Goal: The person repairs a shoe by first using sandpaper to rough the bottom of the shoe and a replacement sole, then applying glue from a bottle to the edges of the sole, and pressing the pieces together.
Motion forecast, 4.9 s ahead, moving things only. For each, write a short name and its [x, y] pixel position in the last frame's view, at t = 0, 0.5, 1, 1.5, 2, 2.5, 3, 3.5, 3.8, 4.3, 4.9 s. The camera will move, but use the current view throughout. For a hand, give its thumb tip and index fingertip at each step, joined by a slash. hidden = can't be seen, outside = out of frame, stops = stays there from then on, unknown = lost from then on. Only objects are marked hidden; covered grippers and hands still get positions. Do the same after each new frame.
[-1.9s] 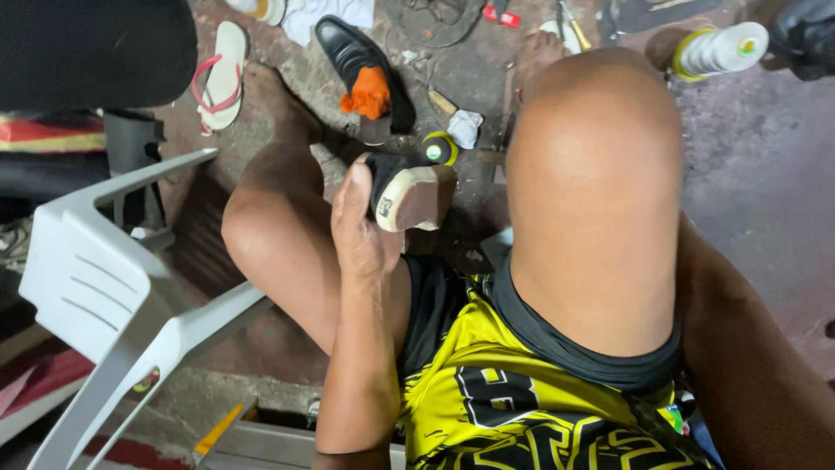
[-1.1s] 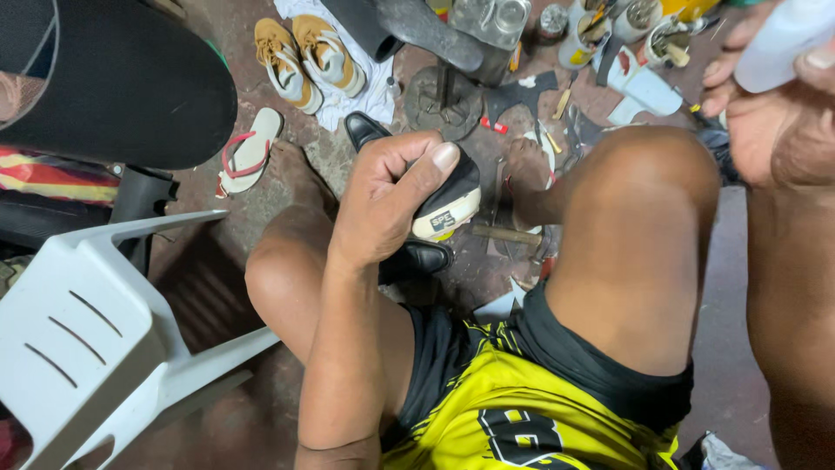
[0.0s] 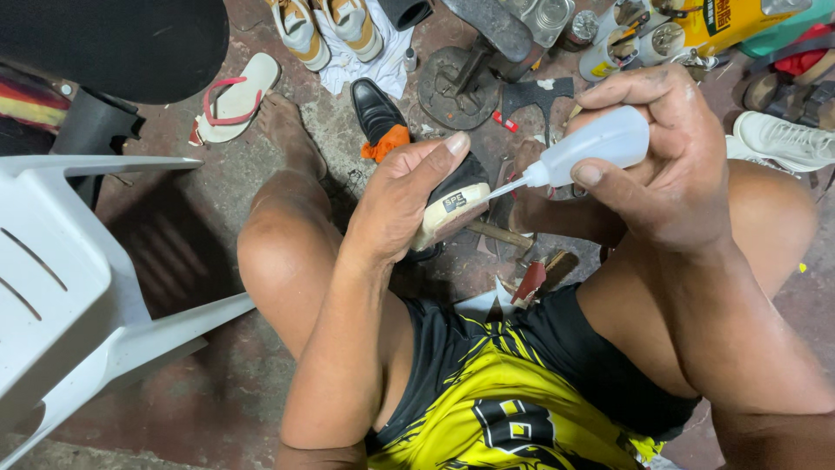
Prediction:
black canvas sneaker with cream and brown sole: [450, 202] [443, 198] [444, 198] [443, 199] [425, 159] [413, 142] [411, 145] [412, 142] [408, 145] [414, 159] [437, 230]
translucent glue bottle with long nozzle: [594, 148] [589, 156] [590, 159] [598, 154] [556, 155] [483, 151] [479, 149] [482, 138] [479, 138] [514, 127] [596, 140]
left hand: [455, 142]/[477, 167] [443, 137]/[459, 167] [445, 138]/[457, 169] [437, 136]/[456, 168] [392, 131]/[415, 150] [373, 129]/[409, 134] [383, 142]/[423, 138] [388, 140]/[428, 128] [365, 113]/[415, 135] [381, 119]/[410, 107] [438, 170]/[453, 177]
right hand: [576, 169]/[604, 98] [568, 178]/[599, 112] [566, 181]/[603, 118] [575, 175]/[610, 108] [523, 180]/[533, 129] [439, 174]/[458, 133] [435, 177]/[449, 134] [436, 162]/[448, 131] [431, 171]/[446, 123] [502, 133]/[500, 94] [583, 167]/[590, 129]

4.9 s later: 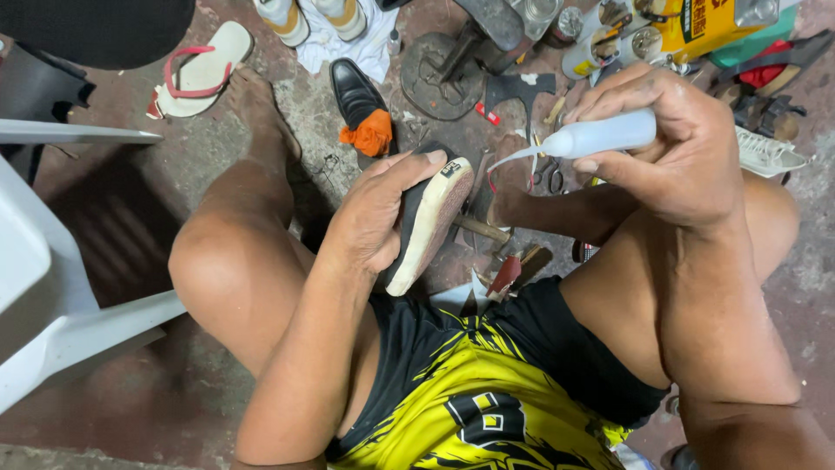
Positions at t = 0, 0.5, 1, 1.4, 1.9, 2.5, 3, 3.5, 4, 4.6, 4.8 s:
black canvas sneaker with cream and brown sole: [428, 219] [436, 224] [439, 224] [439, 223] [440, 224] [437, 185] [432, 142] [428, 142] [416, 123] [425, 164] [429, 165]
translucent glue bottle with long nozzle: [599, 136] [581, 155] [577, 160] [579, 160] [579, 158] [586, 130] [509, 138] [511, 133] [506, 120] [501, 134] [507, 128]
left hand: [433, 157]/[447, 165] [449, 164]/[465, 175] [451, 164]/[465, 177] [450, 165]/[463, 177] [452, 165]/[463, 177] [425, 128]/[441, 146] [418, 107]/[442, 115] [414, 113]/[436, 127] [440, 143]/[431, 104] [372, 105]/[399, 73] [403, 130]/[409, 84]
right hand: [584, 162]/[594, 124] [566, 165]/[567, 139] [572, 158]/[571, 146] [570, 154]/[572, 147] [572, 152]/[572, 145] [563, 154]/[595, 99] [457, 157]/[481, 112] [464, 150]/[477, 109] [495, 107]/[474, 93] [443, 163]/[473, 125] [461, 150]/[478, 116]

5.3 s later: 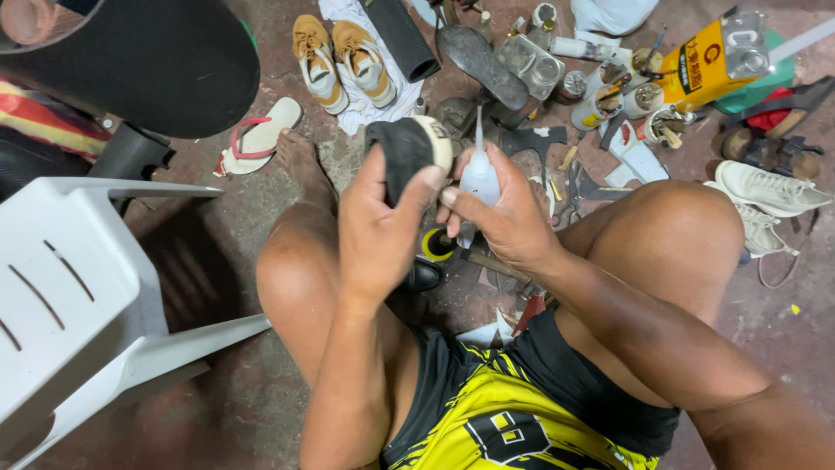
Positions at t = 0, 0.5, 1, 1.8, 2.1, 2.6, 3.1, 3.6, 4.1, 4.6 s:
black canvas sneaker with cream and brown sole: [410, 154] [407, 264] [417, 278] [426, 277] [427, 277] [429, 278] [431, 280] [430, 283] [440, 249] [448, 227]
translucent glue bottle with long nozzle: [479, 180] [516, 186] [515, 218] [505, 233] [507, 229] [511, 220] [521, 205] [531, 193] [541, 168] [510, 167]
left hand: [430, 173]/[426, 156] [400, 194]/[417, 195] [417, 204]/[433, 212] [425, 203]/[440, 209] [427, 206]/[443, 210] [432, 207]/[445, 214] [435, 214]/[447, 218] [439, 219]/[451, 223] [431, 199]/[452, 200] [433, 175]/[461, 169]
right hand: [447, 193]/[455, 175] [499, 205]/[493, 181] [509, 223]/[507, 201] [513, 229]/[500, 221] [521, 235]/[503, 221] [524, 221]/[505, 217] [532, 205]/[516, 202] [550, 195]/[533, 191] [525, 187]/[533, 145] [470, 187]/[483, 161]

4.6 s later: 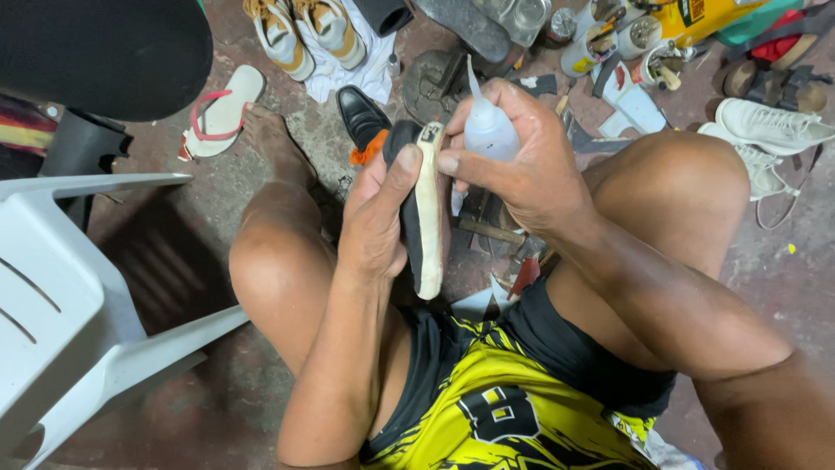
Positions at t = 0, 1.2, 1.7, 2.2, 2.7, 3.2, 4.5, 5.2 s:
black canvas sneaker with cream and brown sole: [425, 206] [429, 192] [405, 184] [378, 169] [400, 172] [425, 175] [349, 99] [388, 115]
translucent glue bottle with long nozzle: [489, 133] [475, 121] [457, 159] [443, 174] [456, 150] [460, 109] [480, 124] [457, 143]
left hand: [403, 149]/[437, 139] [379, 107]/[430, 101] [334, 101]/[375, 85] [301, 98]/[331, 75] [323, 100]/[358, 78] [354, 106]/[402, 83] [326, 140]/[342, 109] [366, 148]/[398, 143]
right hand: [446, 160]/[459, 128] [424, 144]/[441, 127] [414, 189]/[430, 168] [403, 203]/[425, 175] [411, 181]/[436, 156] [400, 142]/[443, 118] [449, 144]/[463, 108] [420, 176]/[433, 127]

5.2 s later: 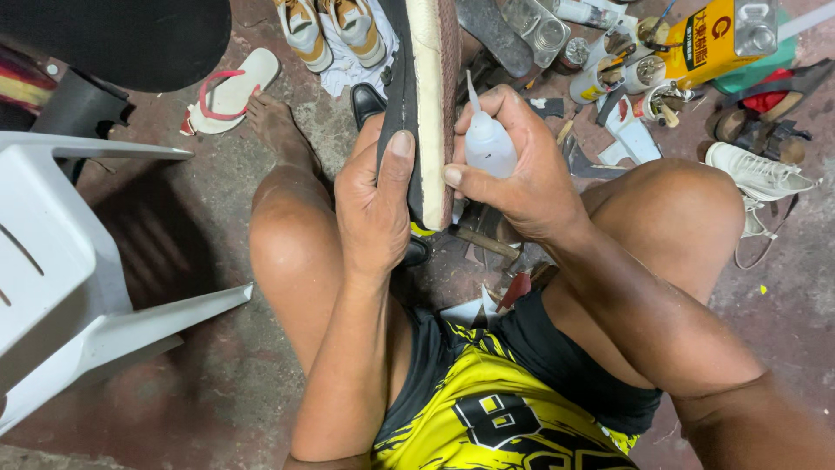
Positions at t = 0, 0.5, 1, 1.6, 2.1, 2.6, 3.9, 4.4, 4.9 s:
black canvas sneaker with cream and brown sole: [424, 111] [420, 169] [425, 174] [430, 175] [435, 182] [438, 182] [435, 183] [441, 91] [431, 85]
translucent glue bottle with long nozzle: [488, 146] [529, 173] [519, 191] [509, 198] [514, 190] [530, 172] [629, 78] [510, 128] [497, 140]
left hand: [401, 140]/[429, 139] [410, 159]/[419, 191] [423, 171]/[421, 185] [429, 173]/[428, 186] [427, 179]/[427, 195] [423, 183]/[434, 202] [391, 175]/[418, 181] [397, 123]/[414, 123] [408, 127]/[418, 123]
right hand: [447, 175]/[465, 128] [510, 198]/[519, 164] [508, 195]/[506, 172] [510, 197]/[497, 183] [511, 184]/[504, 173] [529, 171]/[522, 156] [605, 101]/[622, 68] [465, 141]/[481, 119] [446, 164]/[465, 140]

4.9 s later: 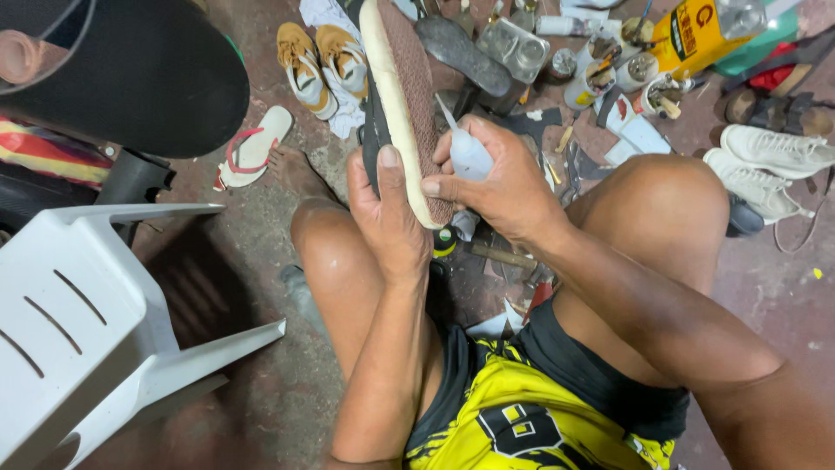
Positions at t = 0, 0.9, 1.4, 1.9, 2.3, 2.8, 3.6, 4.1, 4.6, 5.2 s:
black canvas sneaker with cream and brown sole: [402, 115] [366, 114] [368, 117] [367, 120] [370, 123] [430, 134] [455, 149] [445, 170] [443, 175] [416, 175]
translucent glue bottle with long nozzle: [470, 155] [460, 165] [453, 165] [446, 167] [467, 139] [490, 115] [542, 80] [510, 126] [510, 138] [536, 133]
left hand: [386, 154]/[396, 149] [368, 142]/[374, 139] [366, 143]/[376, 139] [352, 145]/[368, 143] [333, 156]/[354, 137] [383, 175]/[401, 166] [453, 202]/[421, 153] [437, 176]/[429, 174] [444, 184]/[427, 167] [420, 191]/[403, 170]
right hand: [425, 182]/[442, 158] [424, 196]/[428, 169] [421, 195]/[427, 168] [411, 195]/[419, 172] [432, 160]/[435, 142] [426, 144]/[467, 111] [495, 95]/[508, 65] [472, 141]/[474, 117] [468, 158]/[473, 130] [519, 152]/[526, 116]

